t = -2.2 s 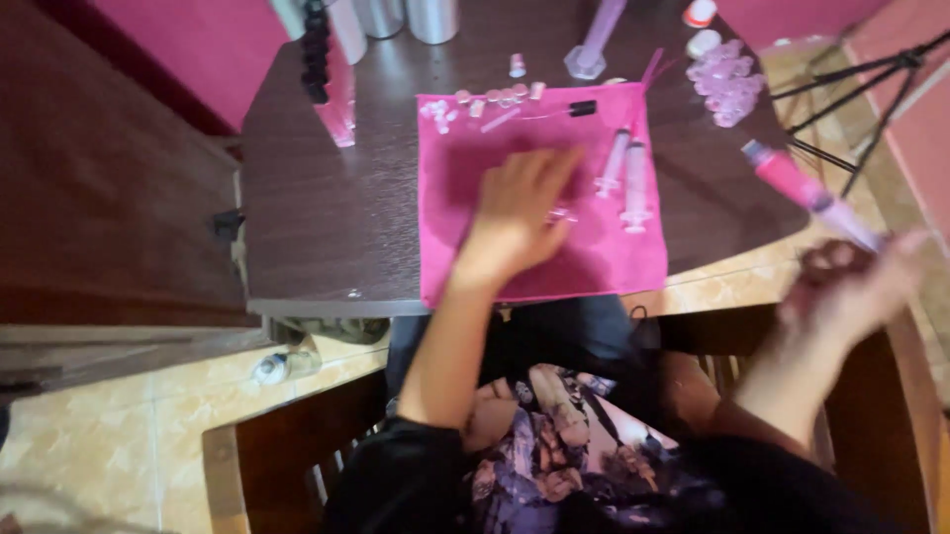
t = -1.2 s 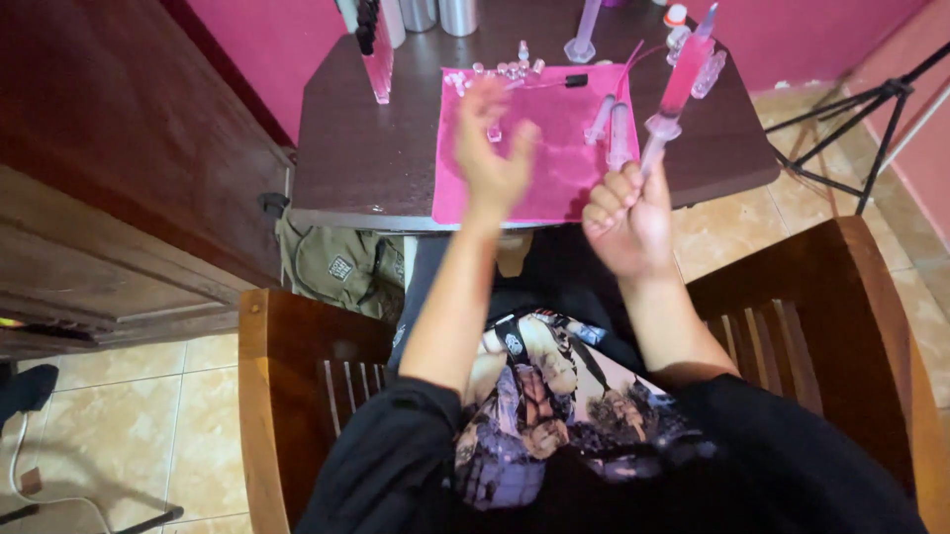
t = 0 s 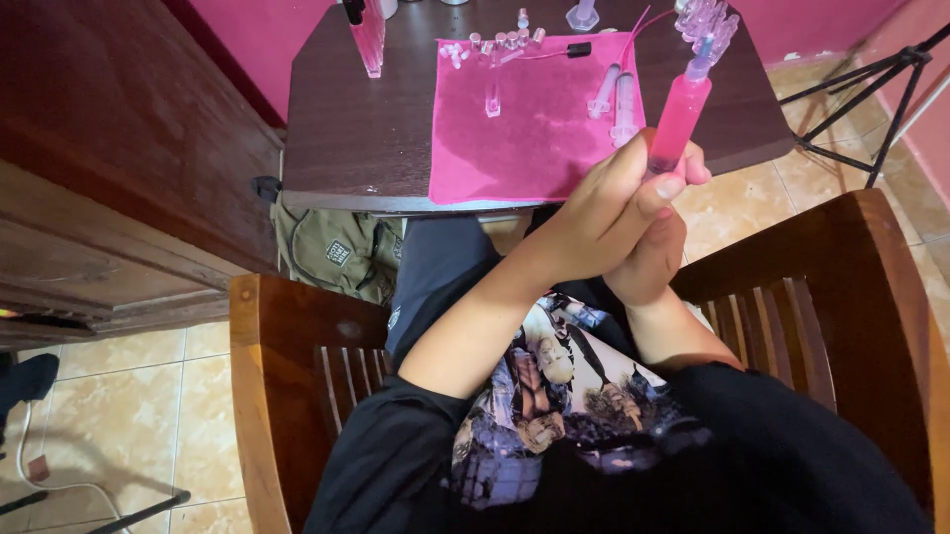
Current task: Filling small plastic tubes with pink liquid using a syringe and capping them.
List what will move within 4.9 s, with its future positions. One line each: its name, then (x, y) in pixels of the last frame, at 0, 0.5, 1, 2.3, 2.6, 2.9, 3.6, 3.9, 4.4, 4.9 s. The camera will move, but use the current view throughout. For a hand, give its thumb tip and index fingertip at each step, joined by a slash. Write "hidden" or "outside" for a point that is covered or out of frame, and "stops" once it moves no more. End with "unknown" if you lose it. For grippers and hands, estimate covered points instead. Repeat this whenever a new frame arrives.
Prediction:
large syringe with pink liquid: (669, 145) (670, 148) (667, 144) (586, 181) (578, 185) (580, 187) (578, 186) (593, 126) (607, 128) (610, 142)
left hand: (677, 175)/(694, 176) (679, 182)/(698, 178) (675, 177)/(691, 176) (565, 108)/(569, 65) (564, 110)/(563, 75) (564, 115)/(567, 84) (552, 120)/(566, 82) (584, 142)/(584, 101) (601, 133)/(580, 145) (602, 152)/(582, 155)
right hand: (664, 197)/(611, 225) (682, 195)/(621, 223) (680, 193)/(616, 223) (611, 221)/(581, 243) (608, 233)/(581, 253) (608, 236)/(582, 256) (596, 220)/(574, 250) (580, 189)/(581, 176) (666, 208)/(681, 145) (616, 243)/(657, 143)

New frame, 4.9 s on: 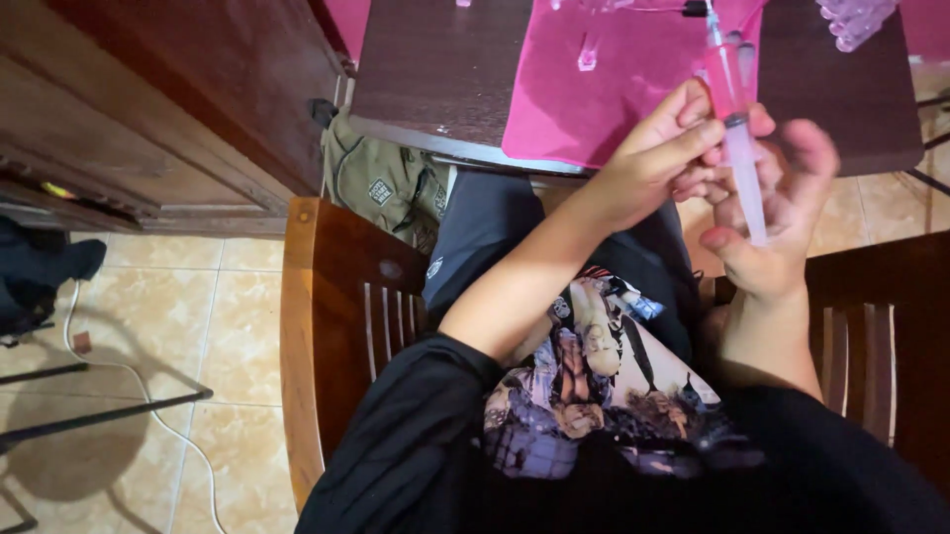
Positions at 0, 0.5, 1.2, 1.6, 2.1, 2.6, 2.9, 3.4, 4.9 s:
large syringe with pink liquid: (733, 119) (803, 101) (708, 142) (673, 132) (663, 143) (654, 152) (692, 136) (868, 181) (810, 217)
small clear plastic tube: (591, 46) (591, 46) (564, 63) (567, 70) (570, 79) (580, 105) (597, 110) (666, 195) (641, 242)
left hand: (721, 129)/(694, 129) (687, 123)/(681, 106) (565, 75)/(567, 48) (568, 78)/(570, 54) (564, 86)/(580, 63) (589, 105)/(601, 80) (593, 116)/(605, 97) (666, 213)/(675, 177) (614, 196)/(661, 212)
right hand: (706, 232)/(792, 128) (849, 192)/(802, 142) (808, 177)/(728, 161) (761, 144)/(693, 145) (754, 140)/(683, 153) (720, 153)/(669, 159) (768, 171)/(704, 126) (933, 205)/(924, 186) outside/(859, 234)

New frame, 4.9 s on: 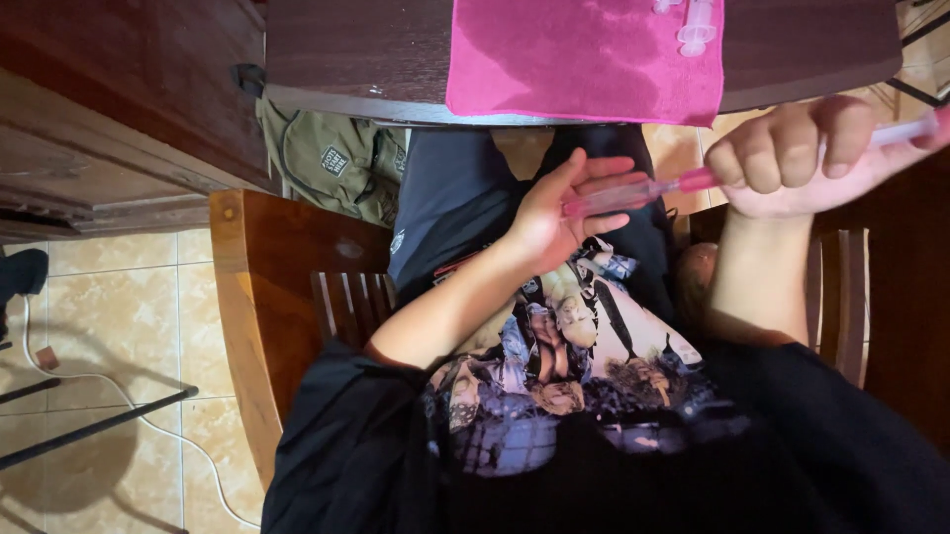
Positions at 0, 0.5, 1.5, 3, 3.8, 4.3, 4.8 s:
large syringe with pink liquid: (787, 159) (791, 132) (793, 125) (769, 137) (805, 122) (770, 86) (840, 63)
small clear plastic tube: (609, 199) (611, 189) (612, 178) (615, 188) (651, 211) (622, 195) (674, 175)
left hand: (576, 150)/(628, 163) (579, 153)/(623, 158) (598, 167)/(604, 135) (599, 171)/(610, 147) (640, 230)/(654, 179) (605, 205)/(624, 157) (659, 178)/(675, 125)
right hand: outside/(840, 174) (941, 98)/(840, 133) (932, 95)/(851, 102) (910, 98)/(827, 79) (863, 82)/(805, 102) (794, 77)/(744, 76) (878, 57)/(824, 56)

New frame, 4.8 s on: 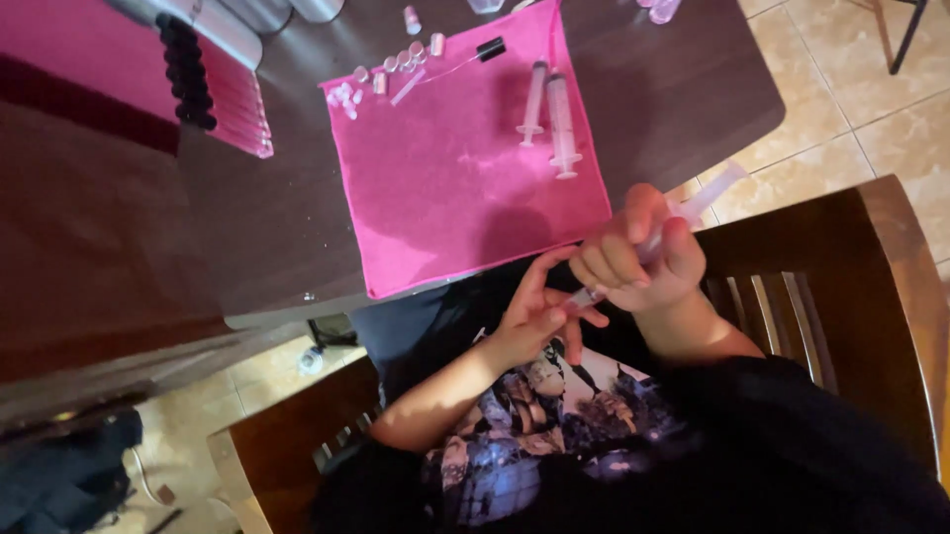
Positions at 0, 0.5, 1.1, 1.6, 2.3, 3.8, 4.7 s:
large syringe with pink liquid: (653, 237) (626, 219) (545, 44) outside outside outside outside
small clear plastic tube: (576, 303) (572, 292) (483, 147) (423, 53) (453, 64) (441, 67) (444, 71)
left hand: (560, 316)/(567, 247) (560, 307)/(563, 238) (502, 157)/(495, 124) (435, 70)/(419, 30) (438, 90)/(432, 56) stops
right hand: (684, 227)/(637, 234) (662, 204)/(616, 218) outside/(546, 56) outside outside outside outside

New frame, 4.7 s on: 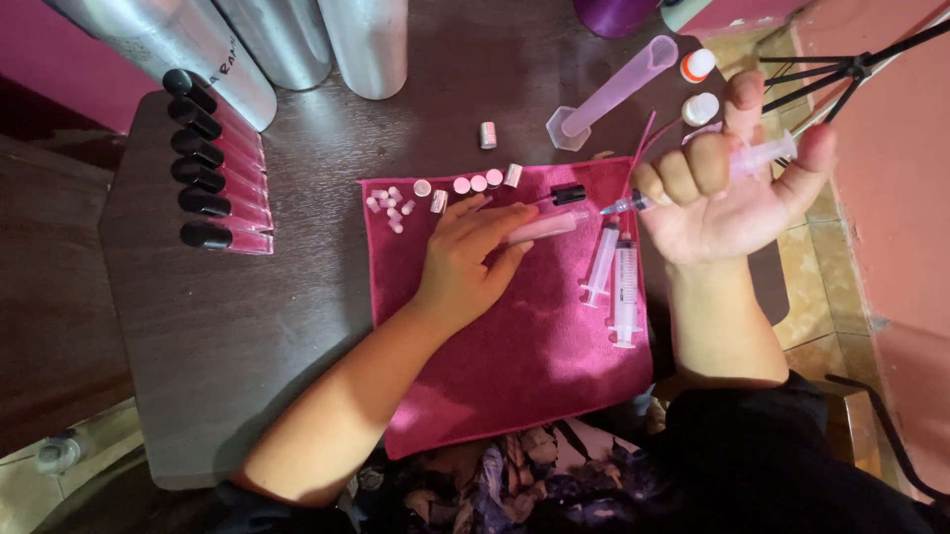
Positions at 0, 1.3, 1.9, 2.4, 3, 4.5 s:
large syringe with pink liquid: (701, 177) (659, 182) (656, 198) (634, 193) (646, 188) (577, 164)
small clear plastic tube: (543, 227) (542, 249) stops
left hand: (526, 240)/(534, 213) (545, 267)/(545, 234) (546, 271)/(545, 236) (551, 271)/(549, 238) (553, 272)/(551, 237) (626, 76)/(605, 141)
right hand: (828, 134)/(754, 91) (713, 156)/(694, 175) (718, 184)/(689, 195) (695, 170)/(663, 164) (710, 166)/(674, 120) (548, 189)/(534, 188)

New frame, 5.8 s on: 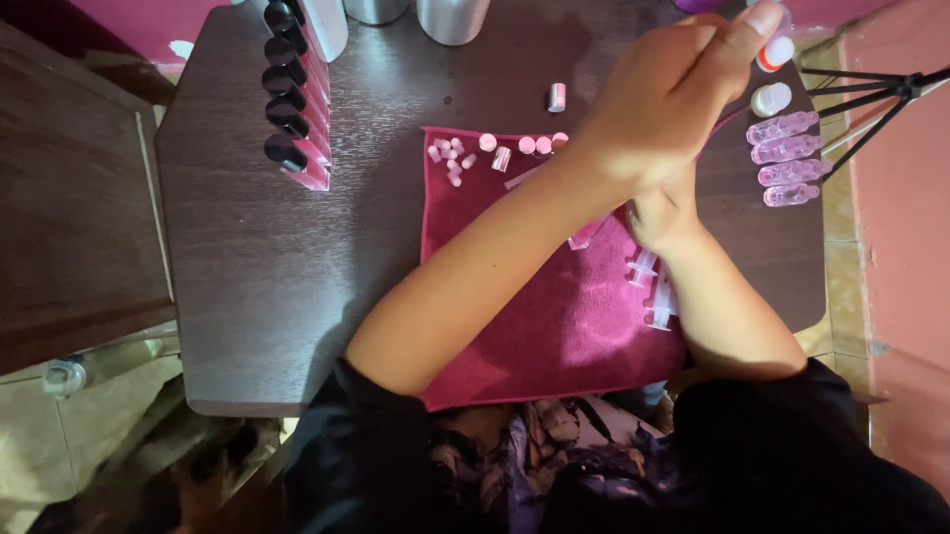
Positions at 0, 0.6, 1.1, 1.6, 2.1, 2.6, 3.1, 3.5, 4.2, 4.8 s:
large syringe with pink liquid: hidden hidden hidden hidden hidden (721, 93) (683, 133) (686, 149) (704, 181) (689, 283)
small clear plastic tube: (588, 231) (588, 234) (585, 238) (578, 243) (584, 238) (594, 232) (602, 235) (612, 230) (566, 221) (552, 244)
left hand: (766, 16)/(701, 99) (768, 16)/(702, 86) (786, 14)/(714, 95) (774, 25)/(723, 96) (779, 25)/(719, 102) (853, 83)/(807, 61) (735, 186)/(733, 124) (622, 255)/(617, 199) (559, 246)/(575, 215) (698, 289)/(726, 265)
right hand: (639, 218)/(619, 219) (636, 237)/(625, 238) (639, 235)/(633, 238) (634, 232)/(635, 239) (584, 176)/(596, 192) (617, 173)/(632, 194) (623, 180)/(628, 186) (637, 196)/(677, 216) (682, 207)/(691, 177) (678, 286)/(701, 266)

